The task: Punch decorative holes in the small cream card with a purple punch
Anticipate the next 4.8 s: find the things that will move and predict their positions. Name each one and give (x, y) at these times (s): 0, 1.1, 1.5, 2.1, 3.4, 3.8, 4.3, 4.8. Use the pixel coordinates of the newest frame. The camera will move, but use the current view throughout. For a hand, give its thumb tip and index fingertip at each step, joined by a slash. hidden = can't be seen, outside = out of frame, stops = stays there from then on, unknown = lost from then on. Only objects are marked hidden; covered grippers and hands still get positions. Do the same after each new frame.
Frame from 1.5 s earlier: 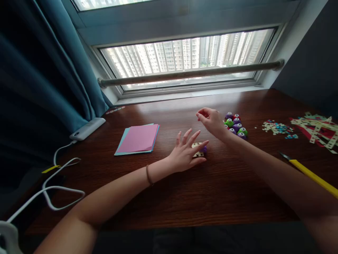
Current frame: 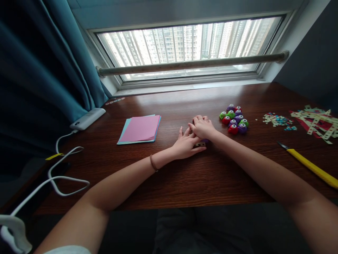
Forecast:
small cream card: (199, 144) (196, 139) (193, 133) (193, 130) (195, 134) (196, 136) (197, 142) (197, 141)
purple craft punch: (205, 142) (202, 136) (204, 132) (205, 128) (204, 135) (204, 136) hidden hidden
left hand: (205, 149)/(208, 137) (199, 143)/(199, 133) (197, 136)/(188, 121) (195, 131)/(196, 132) (204, 147)/(208, 132) (203, 145)/(207, 133) (203, 145)/(205, 138) (203, 145)/(204, 139)
right hand: (189, 124)/(193, 121) (202, 143)/(202, 134) (205, 135)/(202, 130) (205, 131)/(203, 125) (203, 139)/(201, 135) (203, 141)/(201, 127) (187, 117)/(190, 113) (187, 119)/(191, 118)

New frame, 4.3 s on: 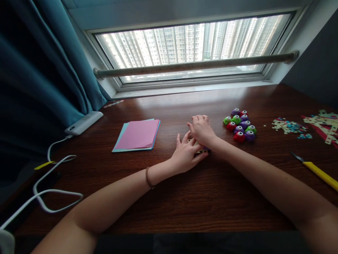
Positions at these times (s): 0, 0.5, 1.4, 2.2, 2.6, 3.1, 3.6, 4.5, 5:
purple craft punch: hidden hidden (210, 141) (221, 131) (227, 127) stops
tiny cream paper cutout: hidden hidden hidden (208, 144) (207, 145) (233, 117) hidden hidden hidden
left hand: (207, 155)/(208, 146) (206, 155)/(207, 147) (201, 152)/(200, 139) (200, 152)/(197, 143) (200, 152)/(197, 143) (200, 151)/(197, 144) (200, 152)/(198, 144) (200, 151)/(199, 145) (203, 155)/(204, 153)
right hand: (189, 122)/(192, 118) (189, 124)/(193, 123) (210, 145)/(208, 141) (214, 139)/(212, 137) (209, 144)/(210, 146) (234, 120)/(234, 118) (285, 111)/(292, 109) (220, 133)/(214, 132) (227, 124)/(229, 114)

